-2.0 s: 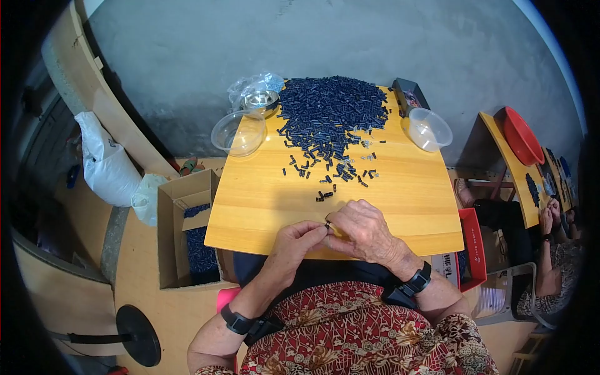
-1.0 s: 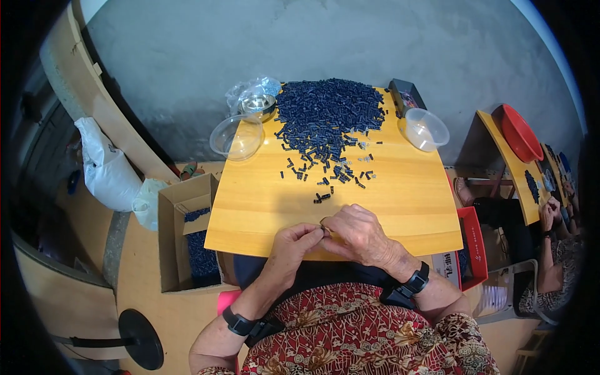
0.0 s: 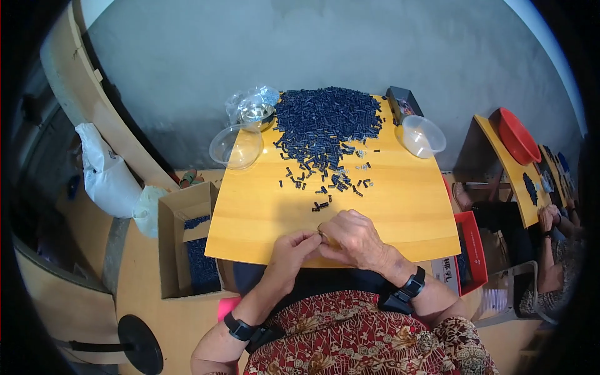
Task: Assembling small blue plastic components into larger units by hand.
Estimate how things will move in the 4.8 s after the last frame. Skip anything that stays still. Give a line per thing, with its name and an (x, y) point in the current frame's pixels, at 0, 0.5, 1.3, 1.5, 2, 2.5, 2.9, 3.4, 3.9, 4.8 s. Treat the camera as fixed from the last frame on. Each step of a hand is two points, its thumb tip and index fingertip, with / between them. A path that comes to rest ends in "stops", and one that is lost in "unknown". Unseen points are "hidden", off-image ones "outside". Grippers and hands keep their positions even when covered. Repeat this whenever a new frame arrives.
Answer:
small dark blue plastic piece: (321, 234) (322, 237) (325, 234) (324, 235) (328, 233) (327, 233) (313, 219) (167, 207) hidden hidden
left hand: (317, 236)/(324, 236) (320, 239)/(327, 243) (314, 231)/(326, 234) (314, 232)/(326, 235) (318, 231)/(329, 235) (323, 233)/(329, 237) (304, 220)/(311, 222) (165, 211)/(166, 207) (161, 227)/(162, 224) (134, 154)/(138, 153)
right hand: (325, 244)/(328, 233) (325, 245)/(334, 242) (325, 240)/(333, 233) (324, 241)/(334, 235) (327, 239)/(337, 235) (327, 239)/(333, 232) (325, 243)/(324, 232) (329, 236)/(330, 234) (331, 238)/(330, 234) (368, 150)/(367, 148)

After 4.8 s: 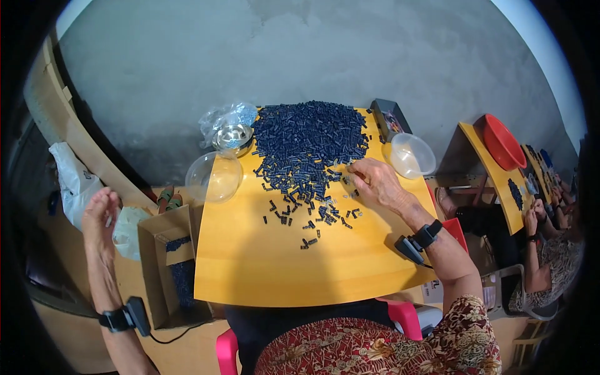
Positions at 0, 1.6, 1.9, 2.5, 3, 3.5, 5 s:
small dark blue plastic piece: hidden hidden hidden hidden hidden (314, 201) (316, 213)
left hand: (105, 194)/(108, 192) (295, 221)/(302, 221) (297, 221)/(303, 219) (295, 220)/(302, 218) (296, 218)/(302, 218) (310, 208)/(312, 204) (314, 216)/(316, 217)
right hand: (355, 176)/(354, 173) (337, 187)/(334, 182) (337, 189)/(334, 184) (334, 188)/(334, 185) (335, 188)/(336, 185) (325, 208)/(324, 198) (327, 223)/(322, 214)

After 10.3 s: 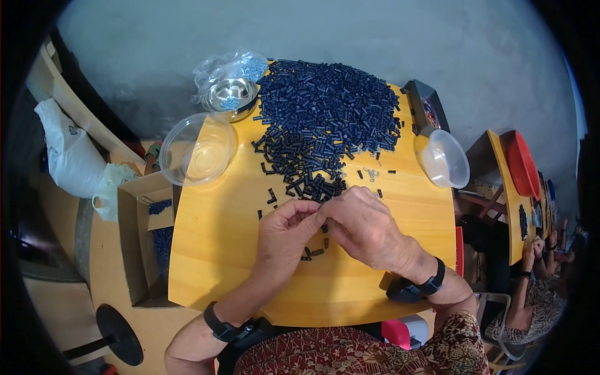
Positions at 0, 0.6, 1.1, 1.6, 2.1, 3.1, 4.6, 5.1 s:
small dark blue plastic piece: (321, 210) (323, 215) (328, 216) (331, 221) (328, 225) (324, 232) (341, 279) (331, 286)
left hand: (323, 215)/(323, 208) (318, 215)/(317, 206) (323, 221)/(325, 212) (327, 227)/(328, 219) (325, 229)/(326, 223) (319, 234)/(323, 230) (336, 285)/(339, 278) (327, 293)/(331, 286)
right hand: (339, 226)/(328, 211) (333, 226)/(335, 218) (347, 218)/(350, 213) (348, 221)/(349, 218) (340, 232)/(339, 221) (330, 240)/(333, 230) (341, 282)/(353, 281) (332, 293)/(341, 293)

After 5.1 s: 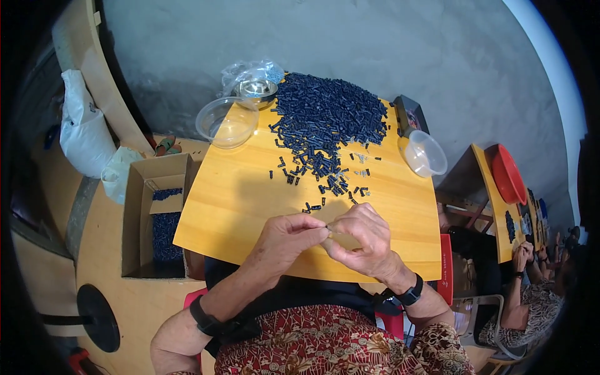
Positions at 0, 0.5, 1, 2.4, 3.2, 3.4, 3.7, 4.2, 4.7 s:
small dark blue plastic piece: (327, 228) (317, 236) (285, 218) (284, 220) (317, 211) (318, 211) (313, 212) (317, 214) (318, 217)
left hand: (324, 233)/(327, 231) (314, 240)/(317, 238) (284, 224)/(285, 221) (283, 223)/(285, 222) (316, 217)/(317, 213) (317, 216)/(319, 211) (313, 219)/(313, 212) (317, 222)/(317, 214) (318, 225)/(317, 216)
right hand: (328, 237)/(337, 230) (319, 244)/(325, 236) (324, 198)/(327, 196) (378, 195)/(381, 198) (335, 221)/(334, 216) (333, 220)/(330, 214) (326, 223)/(325, 217) (331, 223)/(329, 217) (331, 226)/(330, 219)

